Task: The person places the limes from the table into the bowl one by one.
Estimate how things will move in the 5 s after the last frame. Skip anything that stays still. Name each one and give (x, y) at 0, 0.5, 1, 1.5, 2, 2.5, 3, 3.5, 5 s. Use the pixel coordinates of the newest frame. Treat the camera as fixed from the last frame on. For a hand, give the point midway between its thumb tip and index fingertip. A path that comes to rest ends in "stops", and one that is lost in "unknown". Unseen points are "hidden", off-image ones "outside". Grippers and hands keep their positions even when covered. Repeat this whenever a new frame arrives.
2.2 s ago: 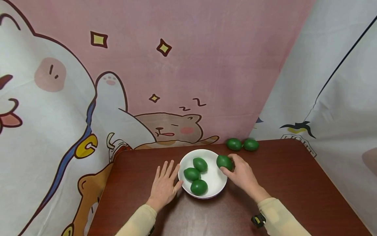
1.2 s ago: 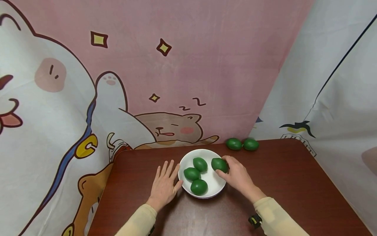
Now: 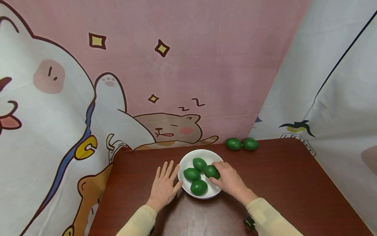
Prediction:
right hand: (215, 173) (214, 176) (213, 176) (213, 178) (213, 178) (214, 177) (217, 175) (220, 170) (234, 159)

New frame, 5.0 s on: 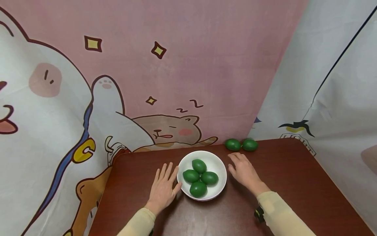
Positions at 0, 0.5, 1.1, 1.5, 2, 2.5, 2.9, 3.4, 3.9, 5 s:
green lime: (233, 145) (233, 145) (233, 145) (233, 145) (233, 145) (233, 145) (232, 144) (232, 144) (231, 146) (233, 154)
right hand: (233, 160) (235, 156) (236, 151) (237, 150) (238, 147) (238, 145) (237, 144) (237, 144) (236, 146) (238, 155)

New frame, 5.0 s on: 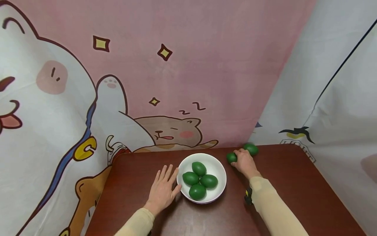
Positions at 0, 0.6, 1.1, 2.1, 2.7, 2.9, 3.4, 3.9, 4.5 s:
green lime: (233, 157) (234, 161) (234, 164) (238, 167) (237, 164) (237, 162) (234, 158) (231, 156) (225, 157)
right hand: (238, 158) (239, 162) (240, 164) (242, 167) (242, 163) (241, 161) (239, 158) (235, 156) (229, 156)

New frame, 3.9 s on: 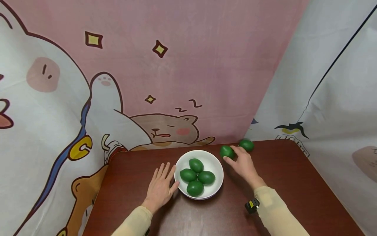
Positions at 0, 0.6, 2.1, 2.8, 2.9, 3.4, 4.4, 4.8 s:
green lime: (228, 153) (222, 153) (214, 158) (211, 162) (211, 162) stops
right hand: (232, 152) (226, 153) (217, 158) (214, 162) stops

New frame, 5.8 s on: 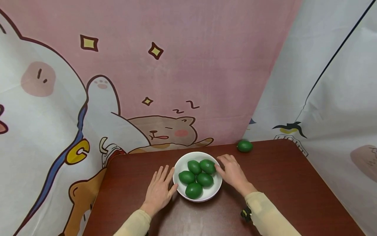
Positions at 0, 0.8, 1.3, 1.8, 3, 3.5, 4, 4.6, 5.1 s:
right hand: (221, 162) (227, 158) (231, 155) (236, 150) (244, 146) (247, 146) (249, 146) (249, 145) (247, 144)

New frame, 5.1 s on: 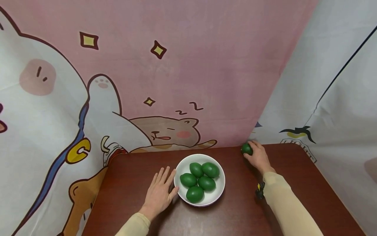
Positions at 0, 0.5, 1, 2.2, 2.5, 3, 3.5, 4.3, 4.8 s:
green lime: (248, 149) (248, 150) (247, 153) (246, 160) (246, 161) (245, 164) (245, 166) (244, 169) (245, 171)
right hand: (251, 148) (252, 150) (251, 151) (250, 158) (250, 160) (249, 162) (249, 165) (248, 168) (249, 169)

